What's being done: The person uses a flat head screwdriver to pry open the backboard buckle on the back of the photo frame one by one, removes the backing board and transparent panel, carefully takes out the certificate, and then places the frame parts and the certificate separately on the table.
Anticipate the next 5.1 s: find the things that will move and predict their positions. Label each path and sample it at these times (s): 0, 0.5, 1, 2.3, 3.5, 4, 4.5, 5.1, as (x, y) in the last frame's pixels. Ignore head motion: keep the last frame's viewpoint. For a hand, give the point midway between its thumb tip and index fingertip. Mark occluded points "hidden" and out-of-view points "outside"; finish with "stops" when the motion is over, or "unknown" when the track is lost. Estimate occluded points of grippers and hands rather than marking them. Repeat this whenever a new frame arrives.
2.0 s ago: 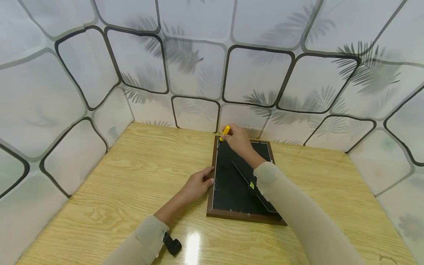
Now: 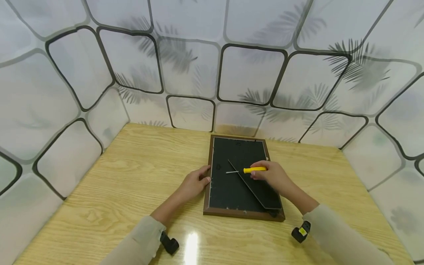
yellow-handled flat head screwdriver: (247, 170) (240, 177) (235, 177) (233, 179) (233, 180) (232, 179) (232, 179) (230, 175)
right hand: (251, 170) (244, 177) (240, 178) (238, 181) (237, 181) (236, 181) (236, 181) (233, 175)

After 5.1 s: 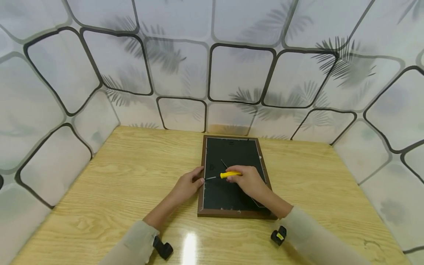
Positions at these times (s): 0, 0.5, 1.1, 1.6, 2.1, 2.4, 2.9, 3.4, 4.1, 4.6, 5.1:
yellow-handled flat head screwdriver: (223, 175) (219, 171) (213, 168) (209, 164) (206, 164) (209, 164) (219, 168) (226, 176) (252, 157) (253, 160) (256, 171)
right hand: (227, 175) (219, 169) (212, 165) (206, 162) (204, 163) (207, 163) (220, 166) (231, 176) (256, 159) (258, 161) (261, 173)

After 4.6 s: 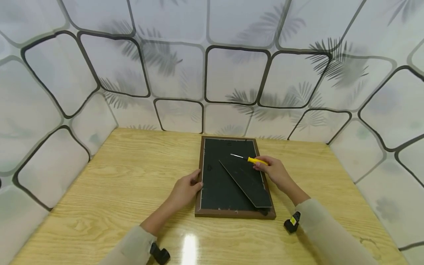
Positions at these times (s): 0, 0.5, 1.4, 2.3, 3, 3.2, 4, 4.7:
brown wooden photo frame with black backing: (232, 175) (234, 179) (236, 182) (238, 185) (237, 186) (237, 186) (238, 186) (242, 184)
yellow-handled flat head screwdriver: (250, 160) (253, 171) (263, 159) (266, 170) (267, 180) (269, 168) (269, 161) (272, 175)
left hand: (202, 175) (202, 169) (189, 185) (188, 177) (188, 164) (187, 169) (195, 180) (196, 170)
right hand: (255, 161) (258, 173) (268, 161) (270, 172) (272, 181) (275, 170) (273, 162) (277, 177)

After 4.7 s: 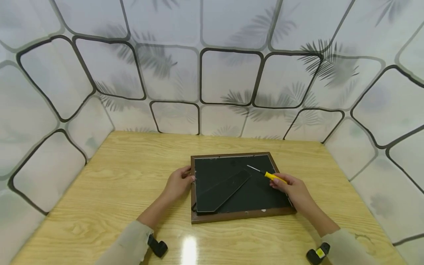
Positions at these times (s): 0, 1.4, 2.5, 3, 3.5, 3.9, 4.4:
yellow-handled flat head screwdriver: (268, 174) (248, 174) (219, 169) (215, 168) (214, 168) (213, 168) (212, 165)
right hand: (273, 176) (253, 175) (223, 169) (219, 169) (218, 168) (217, 168) (216, 164)

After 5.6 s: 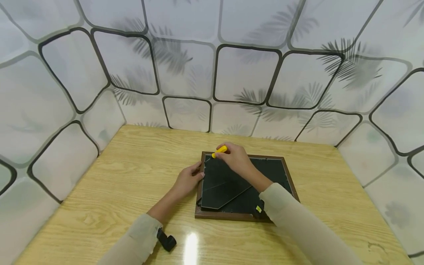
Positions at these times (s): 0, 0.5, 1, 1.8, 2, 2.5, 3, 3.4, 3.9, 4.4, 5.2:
yellow-handled flat head screwdriver: (216, 154) (213, 151) (210, 150) (215, 154) (217, 156) (221, 153) (229, 160) (231, 163) (239, 165) (255, 167) (286, 170)
right hand: (216, 152) (212, 149) (209, 148) (214, 153) (217, 155) (221, 152) (231, 159) (235, 162) (242, 164) (258, 166) (291, 170)

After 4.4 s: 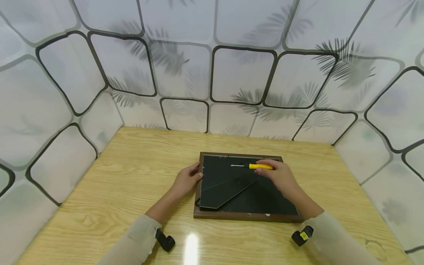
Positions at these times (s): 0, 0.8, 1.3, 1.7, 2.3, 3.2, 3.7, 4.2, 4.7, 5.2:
yellow-handled flat head screwdriver: (252, 166) (284, 169) (309, 173) (326, 178) (345, 194) (340, 199) stops
right hand: (256, 166) (288, 169) (313, 174) (329, 179) (350, 196) (342, 203) (343, 203) (346, 202) (344, 194) (313, 180)

